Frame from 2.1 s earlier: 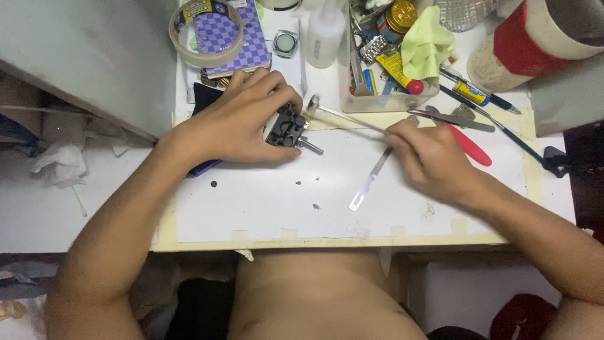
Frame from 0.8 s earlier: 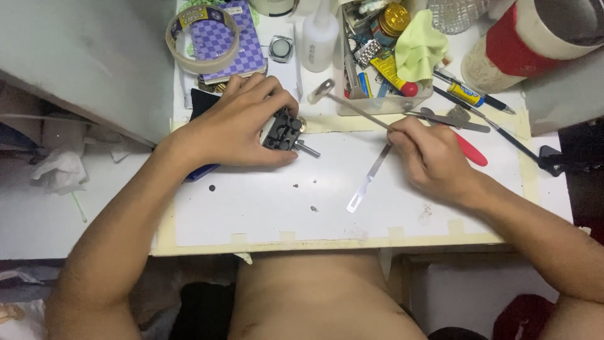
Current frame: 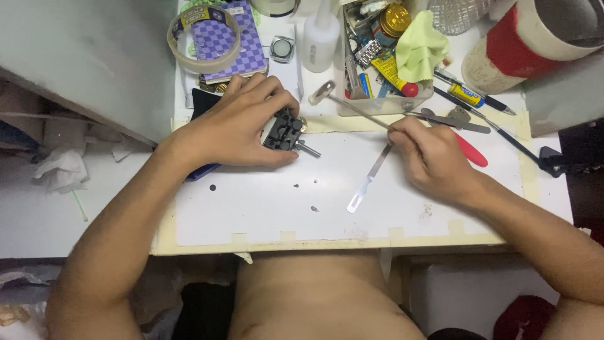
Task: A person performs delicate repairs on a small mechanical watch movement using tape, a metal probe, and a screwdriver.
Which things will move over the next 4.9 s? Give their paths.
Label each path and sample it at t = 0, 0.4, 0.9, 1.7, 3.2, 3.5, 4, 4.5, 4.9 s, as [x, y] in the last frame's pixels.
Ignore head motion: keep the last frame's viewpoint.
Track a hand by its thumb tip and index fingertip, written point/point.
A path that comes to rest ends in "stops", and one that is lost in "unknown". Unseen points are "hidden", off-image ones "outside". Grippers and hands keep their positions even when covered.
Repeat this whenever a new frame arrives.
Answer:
small metal watchmaker's hammer: [357, 110] [353, 115] [355, 114] [358, 112] [358, 114] [356, 116] [356, 118] [356, 116] [352, 124]

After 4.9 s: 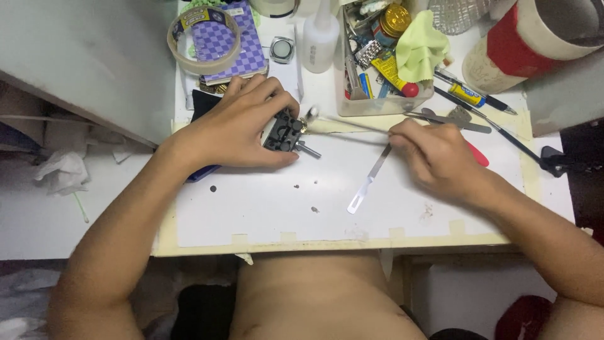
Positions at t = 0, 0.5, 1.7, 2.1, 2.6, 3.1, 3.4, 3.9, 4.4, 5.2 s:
small metal watchmaker's hammer: [352, 124] [353, 123] [354, 124] [350, 132] [350, 135] [349, 135] [352, 128] [352, 125] [354, 122] [362, 110]

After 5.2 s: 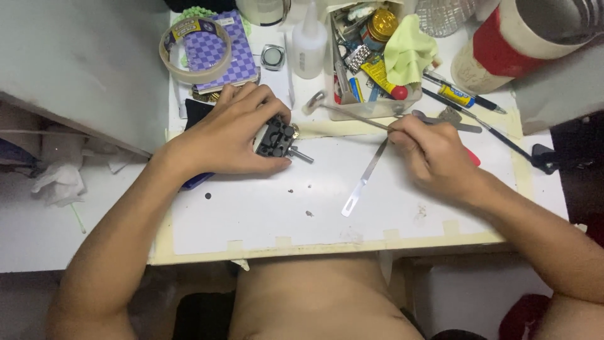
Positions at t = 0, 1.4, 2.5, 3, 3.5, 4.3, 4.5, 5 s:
small metal watchmaker's hammer: [352, 114] [345, 130] [346, 126] [347, 120] [347, 118] [346, 121] [348, 116] [349, 115]

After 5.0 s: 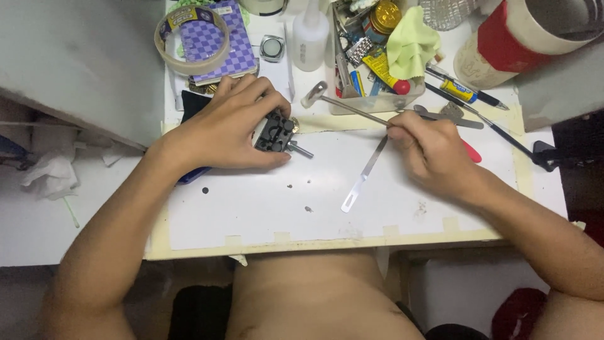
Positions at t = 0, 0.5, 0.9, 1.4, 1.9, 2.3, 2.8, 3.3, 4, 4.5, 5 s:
small metal watchmaker's hammer: [351, 109] [354, 106] [345, 122] [346, 122] [346, 120] [345, 125] [344, 125] [345, 125] [351, 109] stops

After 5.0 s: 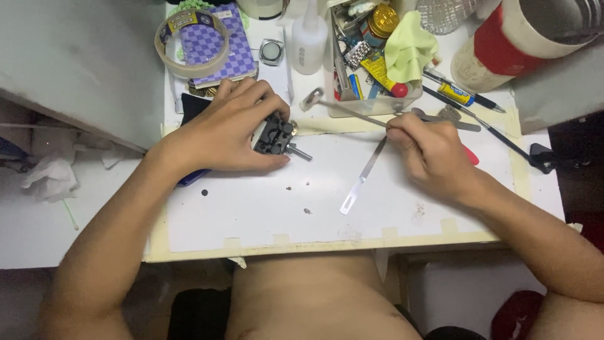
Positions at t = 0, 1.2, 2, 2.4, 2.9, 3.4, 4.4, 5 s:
small metal watchmaker's hammer: [351, 112] [342, 123] [343, 116] [344, 117] [355, 103] [354, 103] [353, 103] [341, 115]
black watch case holder with watch: [274, 135] [275, 136] [275, 136] [274, 136] [276, 136] [279, 133] [284, 130] [285, 130]
left hand: [286, 163]/[283, 123] [286, 164]/[284, 123] [286, 164]/[284, 123] [285, 164]/[284, 122] [289, 162]/[284, 123] [297, 157]/[285, 116] [304, 145]/[283, 109] [305, 146]/[283, 109]

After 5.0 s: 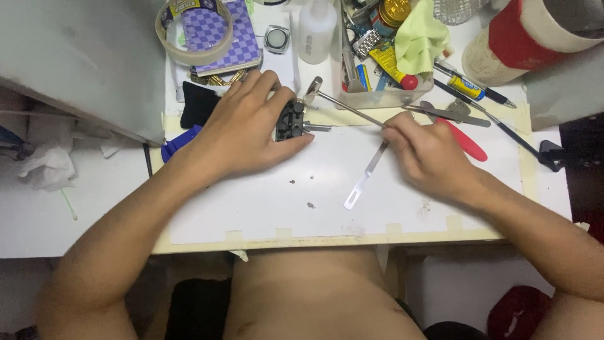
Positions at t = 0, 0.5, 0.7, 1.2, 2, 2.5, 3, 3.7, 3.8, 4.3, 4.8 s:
small metal watchmaker's hammer: [347, 108] [349, 106] [351, 104] [345, 114] [343, 115] [342, 116] [344, 110] [345, 109] [356, 93] [356, 95] [342, 114]
left hand: [309, 140]/[287, 101] [318, 129]/[285, 97] [317, 128]/[284, 99] [317, 133]/[278, 106] stops

